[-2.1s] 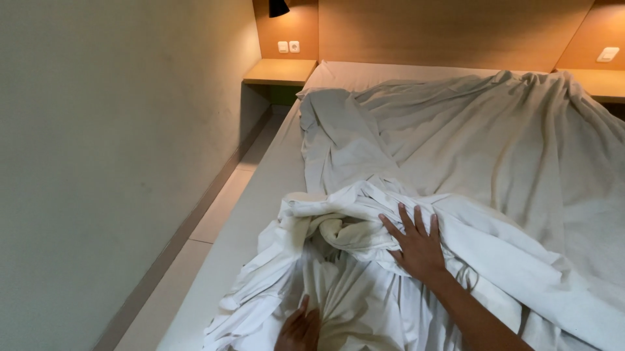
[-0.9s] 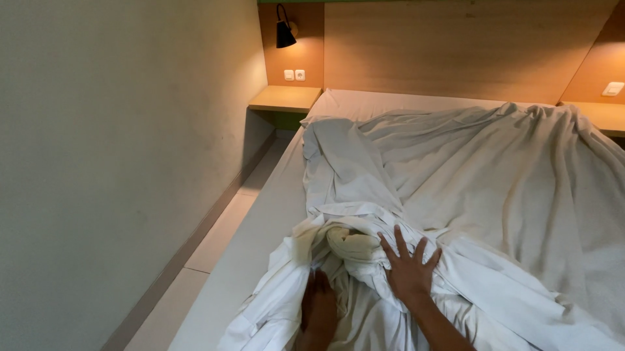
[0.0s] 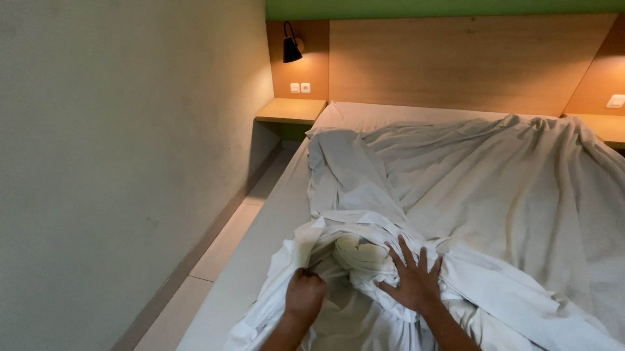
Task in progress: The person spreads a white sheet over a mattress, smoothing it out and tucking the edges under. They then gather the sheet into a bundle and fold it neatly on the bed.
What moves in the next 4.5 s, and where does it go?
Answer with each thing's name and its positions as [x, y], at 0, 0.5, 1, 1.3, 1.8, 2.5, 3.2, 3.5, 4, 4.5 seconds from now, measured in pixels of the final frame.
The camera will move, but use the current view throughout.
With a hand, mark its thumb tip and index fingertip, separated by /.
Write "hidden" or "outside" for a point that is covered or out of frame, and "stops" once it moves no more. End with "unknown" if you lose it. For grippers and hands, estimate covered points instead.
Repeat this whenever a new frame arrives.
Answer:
white bed sheet: [428, 234] [428, 236] [419, 235] [419, 236] [420, 235] [420, 231] [410, 231] [410, 239] [452, 265] [463, 265]
left hand: [313, 290]/[313, 292] [314, 319]/[318, 300] outside outside outside outside/[378, 337] outside/[360, 334] [357, 349]/[357, 327] outside/[361, 327] outside
right hand: [376, 287]/[387, 244] [375, 288]/[389, 246] [375, 292]/[386, 242] [373, 295]/[384, 241] [372, 291]/[383, 241] [370, 284]/[382, 236] [387, 316]/[384, 271] [426, 323]/[438, 280] outside/[449, 314] outside

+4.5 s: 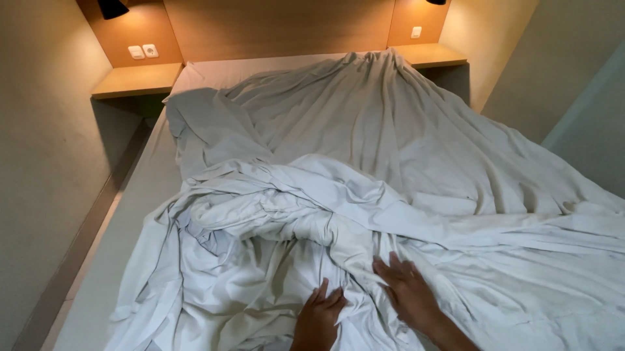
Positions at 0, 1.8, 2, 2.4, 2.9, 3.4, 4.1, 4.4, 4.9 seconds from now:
white bed sheet: [337, 187] [356, 184] [361, 190] [371, 191] [358, 188] [368, 190] [375, 189] stops
right hand: [386, 289]/[375, 264] [406, 248]/[404, 219] [424, 295]/[422, 249] [444, 312]/[455, 271] [451, 333]/[459, 321] [457, 277]/[472, 251] [460, 331]/[460, 289] [466, 324]/[462, 309] [485, 346]/[486, 333]

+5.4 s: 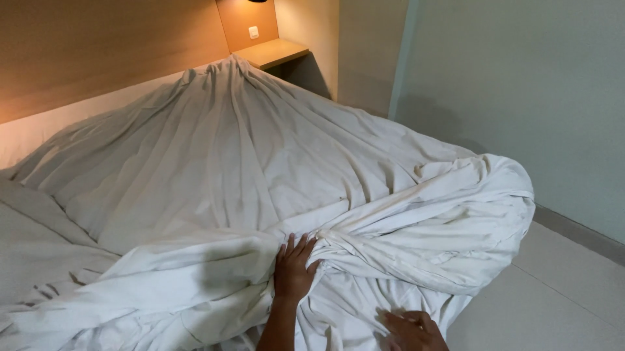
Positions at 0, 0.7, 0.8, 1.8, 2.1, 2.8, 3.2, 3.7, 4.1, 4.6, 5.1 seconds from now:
white bed sheet: [234, 216] [236, 217] [235, 217] [234, 222] [238, 222] [227, 228] [231, 225] [269, 218] [255, 216] [247, 202] [250, 193]
left hand: [321, 262]/[314, 239] [316, 266]/[313, 238] [316, 264]/[313, 237] [311, 275]/[307, 257] outside/[299, 326] outside/[264, 348] [353, 324]/[346, 297] [377, 242]/[383, 236] [328, 229]/[328, 214] [356, 249]/[358, 219] [345, 235]/[345, 213]
right hand: [385, 342]/[384, 318] [350, 334]/[343, 311] [348, 341]/[340, 306] [348, 332]/[344, 311] [358, 318]/[350, 308] [374, 315]/[373, 308] [411, 294]/[409, 272] [434, 253]/[427, 233] [409, 263]/[400, 236] [402, 265]/[406, 236] [412, 277]/[400, 240]

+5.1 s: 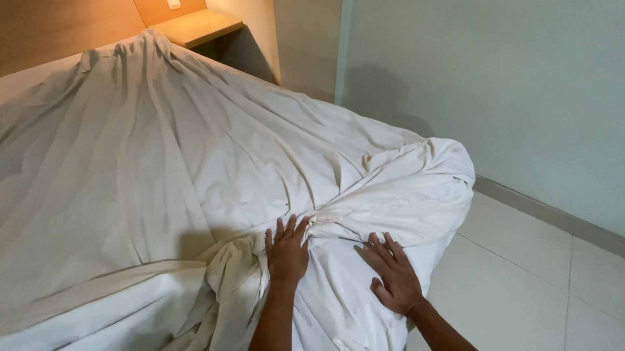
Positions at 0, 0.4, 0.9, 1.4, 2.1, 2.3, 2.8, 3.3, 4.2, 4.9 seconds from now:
white bed sheet: [190, 207] [190, 209] [203, 209] [208, 210] [226, 208] [226, 207] [218, 214] [200, 225] [215, 217] [237, 215]
left hand: [306, 241]/[304, 216] [322, 244]/[304, 217] [319, 244]/[303, 217] [319, 247]/[301, 218] [319, 243]/[303, 216] [320, 243]/[305, 216] [313, 242]/[303, 218] [311, 248]/[300, 216] [386, 260]/[374, 212] [339, 198]/[328, 187]
right hand: [377, 281]/[364, 244] [380, 275]/[369, 242] [410, 307]/[389, 272] [389, 286]/[380, 271] [417, 298]/[413, 294] [419, 305]/[414, 300] [375, 285]/[364, 275] [375, 268]/[365, 264] [423, 294]/[413, 266] [425, 279]/[410, 254]

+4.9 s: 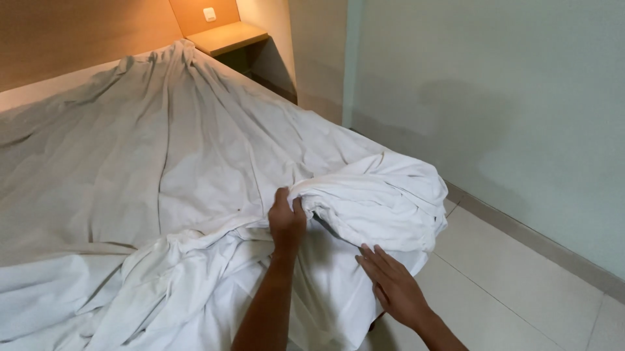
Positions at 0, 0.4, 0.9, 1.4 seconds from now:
left hand: [298, 197]/[288, 187] [288, 207]/[278, 198] [327, 237]/[311, 201] [325, 219]/[315, 198]
right hand: [373, 281]/[360, 255] [370, 274]/[362, 261] [375, 273]/[368, 262] [382, 279]/[377, 271]

